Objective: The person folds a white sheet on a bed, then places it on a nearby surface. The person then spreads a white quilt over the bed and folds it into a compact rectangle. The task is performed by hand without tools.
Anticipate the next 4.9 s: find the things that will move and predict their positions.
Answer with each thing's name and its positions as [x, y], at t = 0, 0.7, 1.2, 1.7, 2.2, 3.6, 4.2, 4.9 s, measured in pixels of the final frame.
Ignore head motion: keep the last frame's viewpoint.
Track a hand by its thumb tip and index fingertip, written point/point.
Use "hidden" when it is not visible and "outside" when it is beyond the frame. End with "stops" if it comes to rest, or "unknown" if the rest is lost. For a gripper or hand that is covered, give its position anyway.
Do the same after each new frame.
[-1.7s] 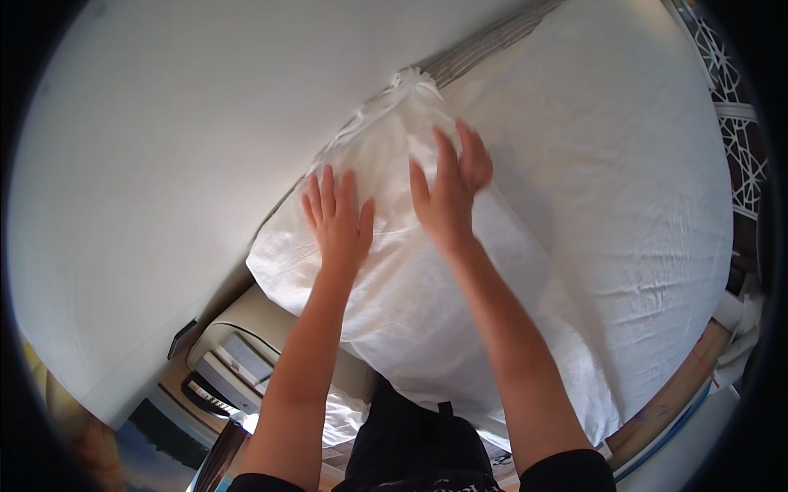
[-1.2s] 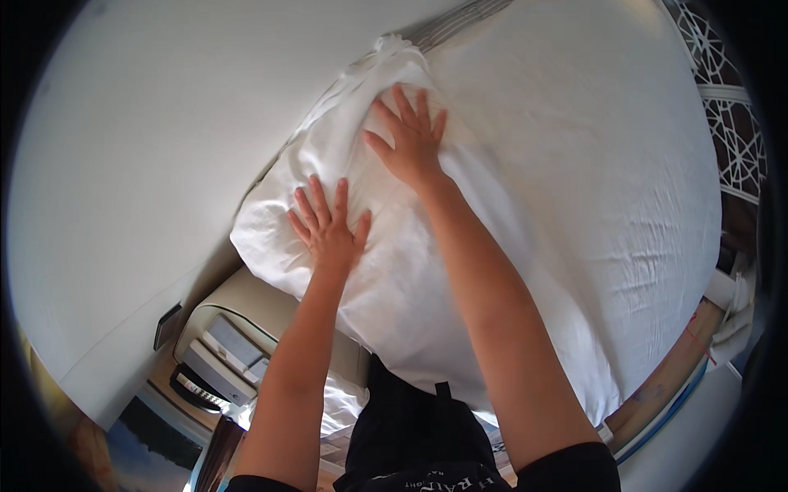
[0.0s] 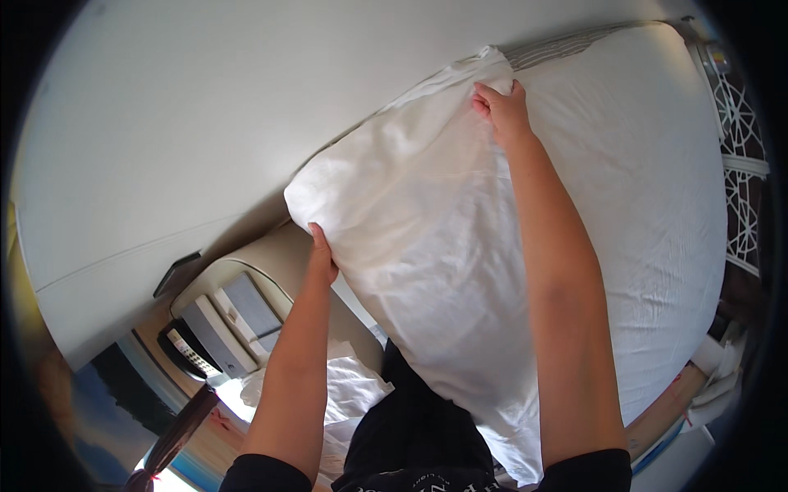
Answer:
white quilt: [437, 258] [498, 343] [526, 395] [533, 390] [548, 398] [555, 393] [543, 389] [550, 387]
left hand: [311, 223]/[334, 223] [339, 352]/[328, 322] [463, 457]/[475, 455] [459, 410]/[472, 398] [580, 330]/[587, 327] [584, 298]/[595, 289] [585, 248]/[576, 245] [514, 335]/[508, 334]
right hand: [476, 84]/[488, 82] [628, 281]/[630, 252] [585, 391]/[582, 380] [501, 423]/[524, 419] [583, 373]/[579, 379] [603, 391]/[594, 387] [576, 394]/[568, 391] [580, 295]/[592, 291]

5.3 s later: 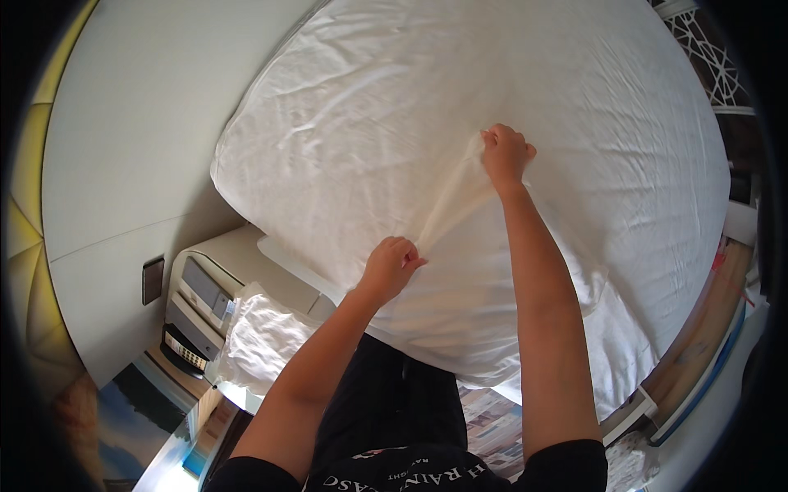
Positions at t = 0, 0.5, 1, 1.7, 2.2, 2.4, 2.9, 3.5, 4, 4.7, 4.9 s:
white quilt: [492, 277] [486, 283] [474, 293] [483, 284] [483, 286] [480, 293] [490, 290] [493, 287] [484, 273] [520, 294] [529, 298]
left hand: [422, 261]/[410, 260] [379, 292]/[371, 292] [374, 309]/[364, 311] [359, 302]/[359, 309] [343, 314]/[354, 312] [349, 313]/[367, 311] [354, 325]/[340, 326] [437, 284]/[409, 246] [444, 260]/[424, 222] [501, 169]/[498, 168] [499, 161]/[496, 161]
right hand: [485, 134]/[489, 140] [458, 163]/[467, 158] [444, 197]/[452, 203] [395, 268]/[412, 280] [404, 261]/[416, 269] [404, 259]/[417, 244] [431, 245]/[446, 216] [493, 141]/[503, 151] [540, 173]/[538, 181] [595, 266]/[590, 278] [604, 266]/[597, 278]

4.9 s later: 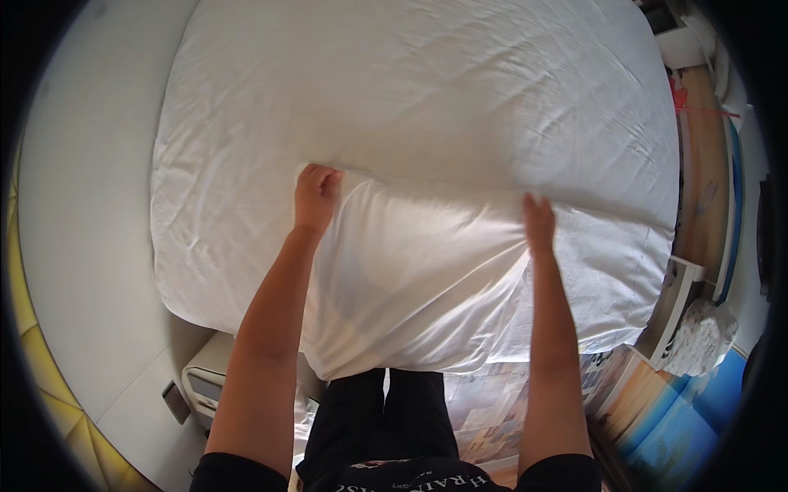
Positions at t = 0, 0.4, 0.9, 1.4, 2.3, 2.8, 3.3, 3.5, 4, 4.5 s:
white quilt: [449, 277] [454, 271] [462, 268] [450, 269] [447, 273] [455, 276] [450, 284] [446, 291] [464, 300] [474, 302]
left hand: [337, 175]/[335, 176] [340, 172]/[338, 177] [341, 167]/[339, 171] [309, 225]/[289, 210] [309, 340]/[306, 343] [317, 343]/[308, 339] [314, 354]/[307, 347] [317, 364]/[309, 356] [351, 360]/[333, 347] [325, 219]/[330, 216]
right hand: [529, 192]/[531, 207] [538, 206]/[531, 226] [534, 194]/[531, 210] [477, 242]/[490, 215] [472, 345]/[478, 342] [477, 349]/[487, 344] [505, 329]/[500, 330] [482, 344]/[486, 340] [364, 395]/[368, 375] [378, 427]/[385, 410]

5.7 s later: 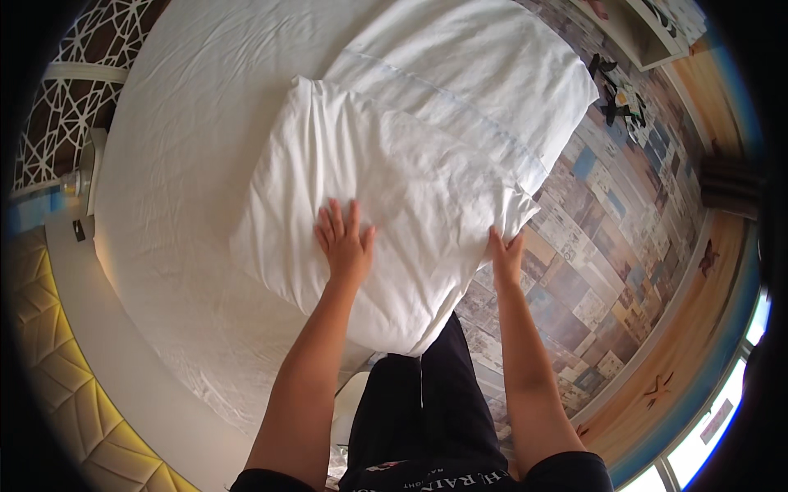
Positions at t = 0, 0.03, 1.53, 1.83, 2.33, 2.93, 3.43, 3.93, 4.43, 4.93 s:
white quilt: [400, 184] [399, 185] [399, 191] [393, 189] [358, 215] [359, 232] [410, 137] [415, 136] [398, 139] [410, 148]
left hand: [370, 230]/[354, 203] [367, 238]/[352, 211] [254, 247]/[270, 248] [260, 242]/[275, 239] [183, 271]/[192, 259] [192, 291]/[198, 283] [268, 80]/[258, 89] [377, 172]/[347, 147] [333, 164]/[305, 141] [264, 194]/[260, 204]
right hand: [492, 230]/[504, 227] [489, 235]/[500, 233] [429, 325]/[427, 322] [419, 335]/[422, 333] [387, 402]/[389, 390] [377, 411]/[370, 405] [542, 234]/[520, 229] [503, 169]/[518, 158] [496, 177]/[524, 154] [442, 285]/[449, 287]

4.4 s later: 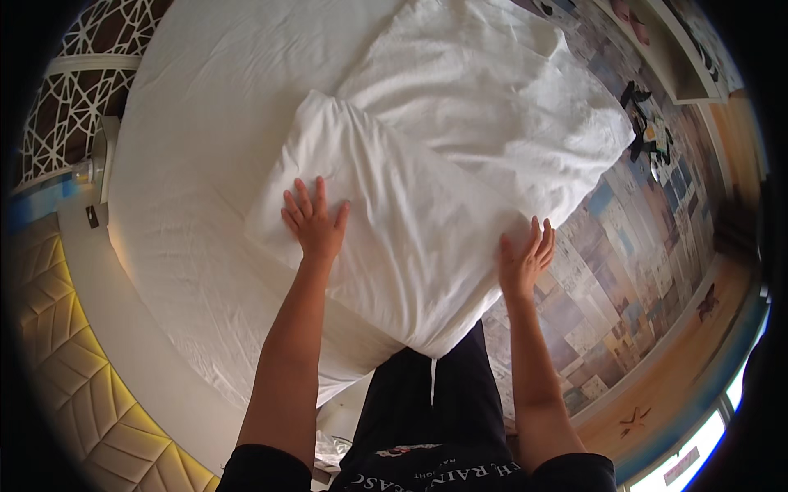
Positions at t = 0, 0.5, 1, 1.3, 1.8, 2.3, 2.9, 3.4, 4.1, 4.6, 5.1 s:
white quilt: [412, 184] [425, 188] [411, 196] [372, 253] [393, 214] [421, 169] [417, 166] [418, 169] stops
left hand: [346, 209]/[318, 183] [277, 230]/[274, 232] [230, 229]/[249, 215] [191, 299]/[207, 281] [206, 160]/[225, 154] [342, 207]/[319, 214] [403, 254]/[414, 248] [417, 259]/[427, 259] [494, 183]/[473, 149] [509, 217]/[502, 186] [516, 269]/[521, 241]
right hand: [503, 242]/[535, 226] [437, 328]/[445, 324] [432, 375]/[429, 358] [394, 418]/[387, 404] [527, 323]/[505, 321] [536, 248]/[539, 245] [460, 298]/[499, 296] [502, 273]/[500, 277] [567, 156]/[564, 171] [556, 177]/[555, 195] [550, 177]/[564, 168]

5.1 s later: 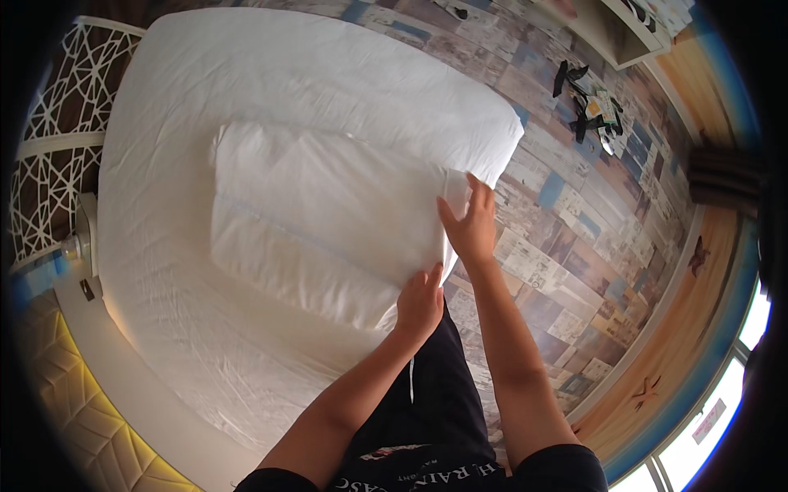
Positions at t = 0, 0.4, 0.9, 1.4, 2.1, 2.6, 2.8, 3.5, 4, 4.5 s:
white quilt: [339, 221] [338, 215] [351, 206] [344, 220] [364, 260] [367, 271] [372, 281] [559, 272] [654, 175] outside
left hand: [441, 291]/[439, 266] [419, 340]/[416, 318] [364, 309]/[362, 320] [365, 314]/[370, 307] [322, 309]/[285, 311] [283, 263]/[289, 258] [304, 307]/[307, 298] [488, 374]/[471, 351] [649, 231]/[634, 208] outside
right hand: [452, 201]/[466, 188] [470, 199]/[475, 181] [442, 299]/[452, 295] [461, 316]/[423, 299] [460, 308]/[458, 301] [423, 331]/[432, 311] [423, 341]/[436, 313] [635, 370]/[649, 325] [706, 273]/[710, 238] [712, 65]/[704, 50]

